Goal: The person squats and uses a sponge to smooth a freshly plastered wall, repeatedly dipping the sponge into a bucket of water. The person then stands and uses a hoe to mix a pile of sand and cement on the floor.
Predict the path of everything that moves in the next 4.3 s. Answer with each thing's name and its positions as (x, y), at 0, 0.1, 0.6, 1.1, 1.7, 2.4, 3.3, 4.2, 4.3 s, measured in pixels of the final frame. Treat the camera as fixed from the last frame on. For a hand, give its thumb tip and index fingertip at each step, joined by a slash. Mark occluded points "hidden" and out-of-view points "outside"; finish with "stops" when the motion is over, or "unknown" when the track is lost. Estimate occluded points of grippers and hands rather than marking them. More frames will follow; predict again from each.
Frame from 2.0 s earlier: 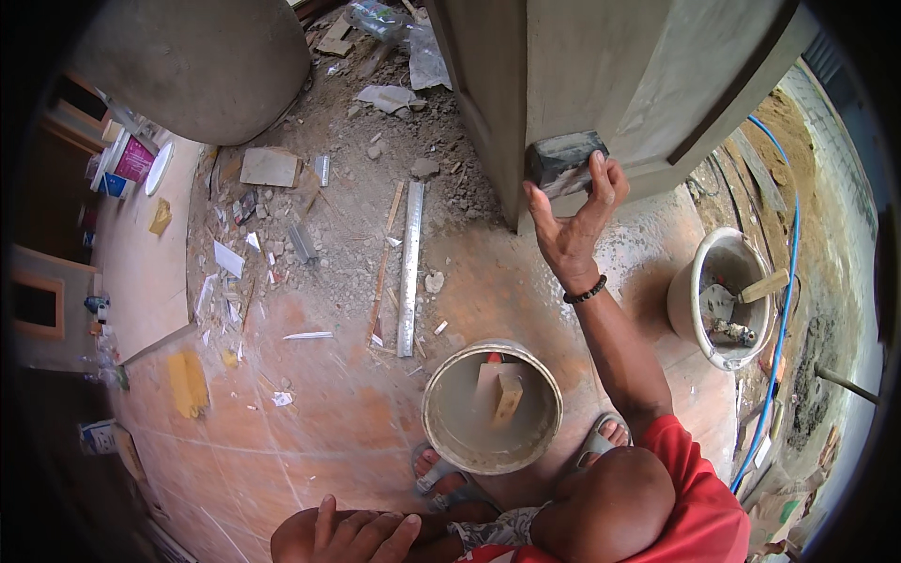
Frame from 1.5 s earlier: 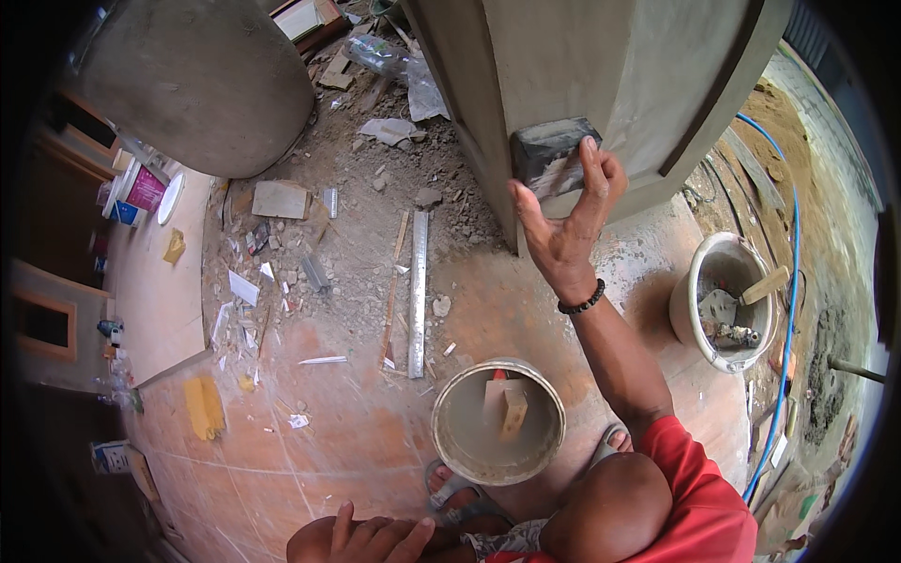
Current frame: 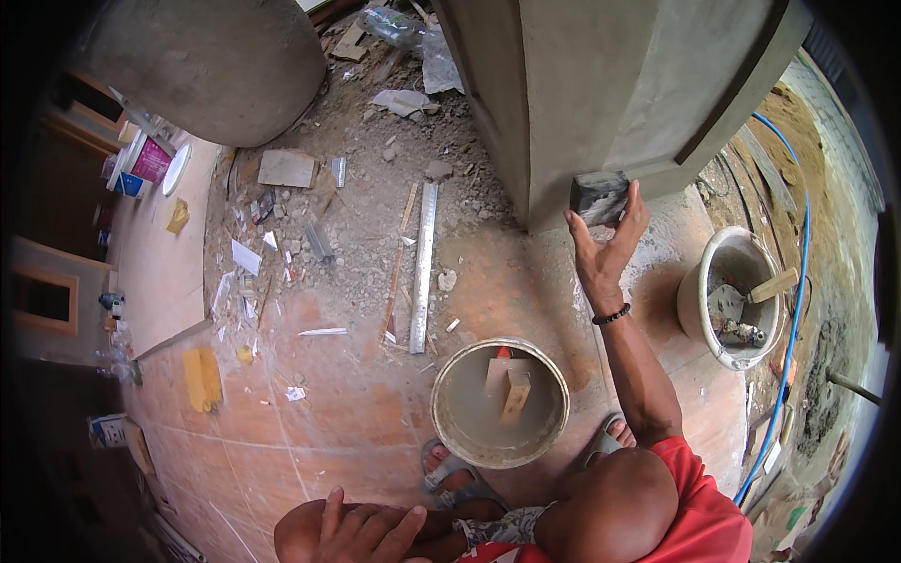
dark gray sponge block: (600, 198) (610, 147) (606, 194) (598, 187) (625, 147) hidden outside hidden hidden
left hand: (412, 561)/(410, 515) (412, 560)/(409, 514) (409, 560)/(408, 511) (408, 554)/(405, 510) (410, 549)/(413, 506) (422, 537)/(420, 502) (435, 506)/(435, 477) (433, 518)/(442, 484) (433, 520)/(441, 486)
right hand: (564, 213)/(635, 179) (561, 176)/(659, 136) (568, 208)/(639, 180) (565, 206)/(637, 171) (583, 173)/(674, 132) unknown

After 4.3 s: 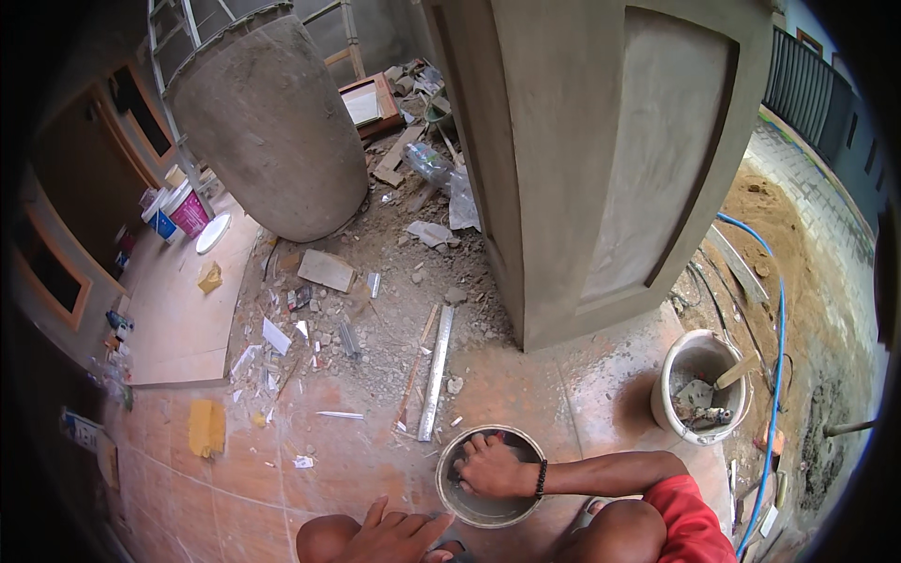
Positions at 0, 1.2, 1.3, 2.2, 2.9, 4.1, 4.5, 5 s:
dark gray sponge block: hidden (485, 486) (486, 479) (597, 241) (577, 285) (574, 219) (602, 209) (554, 361)
left hand: (433, 556)/(443, 526) (440, 562)/(435, 538) outside/(435, 538) (437, 562)/(438, 531) (440, 561)/(433, 530) (426, 561)/(436, 529) outside/(437, 528) outside/(424, 532)
right hand: (470, 487)/(466, 467) (491, 508)/(467, 476) (493, 507)/(471, 473) (583, 260)/(612, 206) (567, 306)/(592, 263) (559, 251)/(596, 204) (572, 251)/(623, 191) (544, 368)/(574, 340)

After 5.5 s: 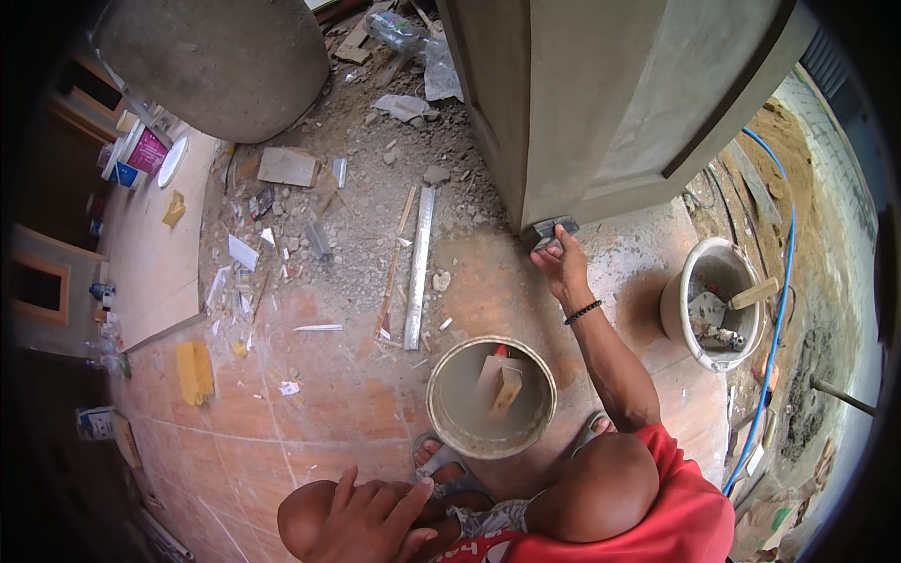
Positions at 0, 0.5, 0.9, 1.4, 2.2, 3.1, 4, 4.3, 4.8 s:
dark gray sponge block: (549, 234) (593, 127) (584, 238) (550, 227) (547, 233) (576, 217) (654, 209) (568, 218) (653, 197)
left hand: (419, 534)/(419, 489) (424, 533)/(432, 488) (418, 536)/(423, 489) (423, 543)/(427, 495) (407, 524)/(408, 486) (401, 490)/(385, 453) (382, 475)/(371, 437) (388, 476)/(379, 436) (401, 470)/(390, 431)
right hand: (557, 226)/(560, 234) (599, 140)/(615, 140) (594, 233)/(588, 233) (561, 217)/(562, 222) (547, 222)/(548, 226) (575, 207)/(592, 219) (650, 202)/(653, 215) (569, 211)/(583, 222) (655, 192)/(658, 207)

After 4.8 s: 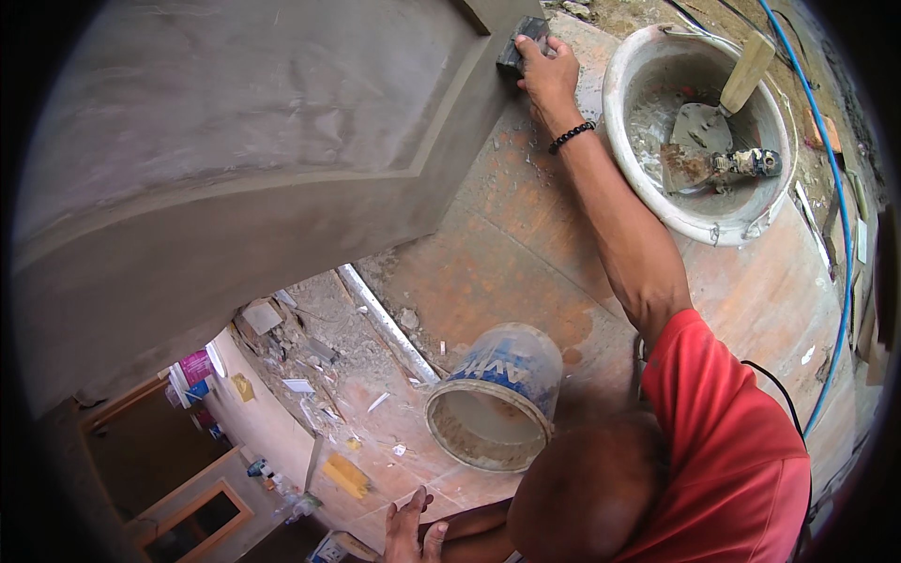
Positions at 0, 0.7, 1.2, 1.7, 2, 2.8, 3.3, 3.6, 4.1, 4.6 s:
dark gray sponge block: (524, 46) (546, 62) (462, 174) (523, 48) (438, 216) (464, 192) (457, 193) (457, 161) (453, 185) (458, 164)
left hand: (437, 522)/(420, 494) (438, 521)/(421, 494) (438, 519)/(422, 490) (438, 518)/(421, 490) (440, 518)/(422, 491) (445, 519)/(428, 492) (451, 523)/(431, 496) (450, 529)/(430, 503) stops
right hand: (516, 43)/(544, 46) (538, 60)/(560, 62) (450, 176)/(482, 167) (516, 51)/(544, 53) (433, 212)/(461, 200) (452, 192)/(480, 177) (446, 195)/(478, 177) (441, 168)/(480, 151) (441, 180)/(475, 167) (450, 155)/(483, 145)

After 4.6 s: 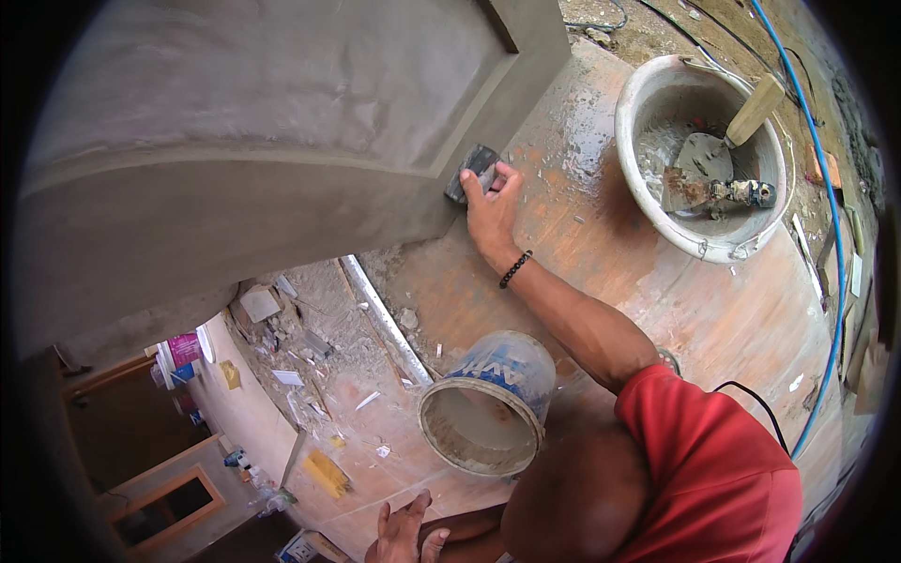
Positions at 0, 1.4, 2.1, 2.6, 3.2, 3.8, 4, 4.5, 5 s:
dark gray sponge block: (473, 173) (493, 146) (463, 153) (465, 142) (503, 90) (461, 154) (462, 149) (496, 95) (516, 76)
left hand: (438, 530)/(420, 501) (446, 538)/(428, 504) (452, 547)/(427, 514) (443, 544)/(427, 511) stops
right hand: (467, 163)/(498, 158) (497, 173)/(497, 115) (476, 181)/(464, 137) (478, 169)/(462, 132) (508, 113)/(500, 76) (473, 181)/(460, 143) (474, 177)/(459, 141) (509, 116)/(492, 82) (527, 102)/(516, 62)

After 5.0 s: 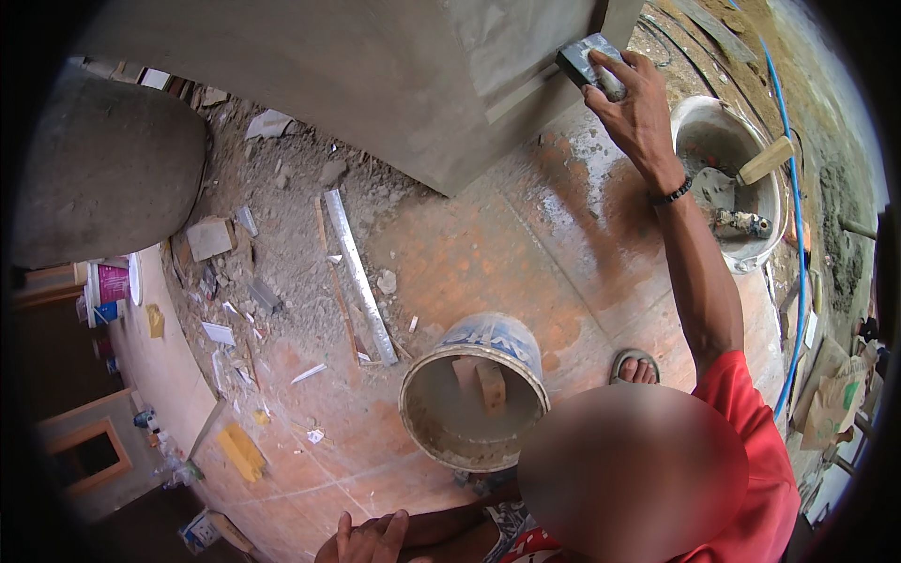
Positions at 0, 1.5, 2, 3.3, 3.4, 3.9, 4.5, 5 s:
dark gray sponge block: (593, 66) (576, 65) (596, 67) (583, 115) (578, 125) (478, 174) (554, 127) (532, 136)
left hand: (427, 555)/(399, 518) (434, 545)/(410, 505) (440, 541)/(416, 498) (436, 550)/(412, 510) (436, 550)/(409, 511) (429, 554)/(398, 514) (421, 548)/(394, 512) (411, 537)/(385, 503)
right hand: (594, 91)/(596, 55) (573, 89)/(575, 55) (615, 64)/(600, 57) (593, 124)/(591, 96) (583, 128)/(594, 106) (482, 167)/(513, 156) (554, 128)/(570, 127) (544, 129)/(562, 128)

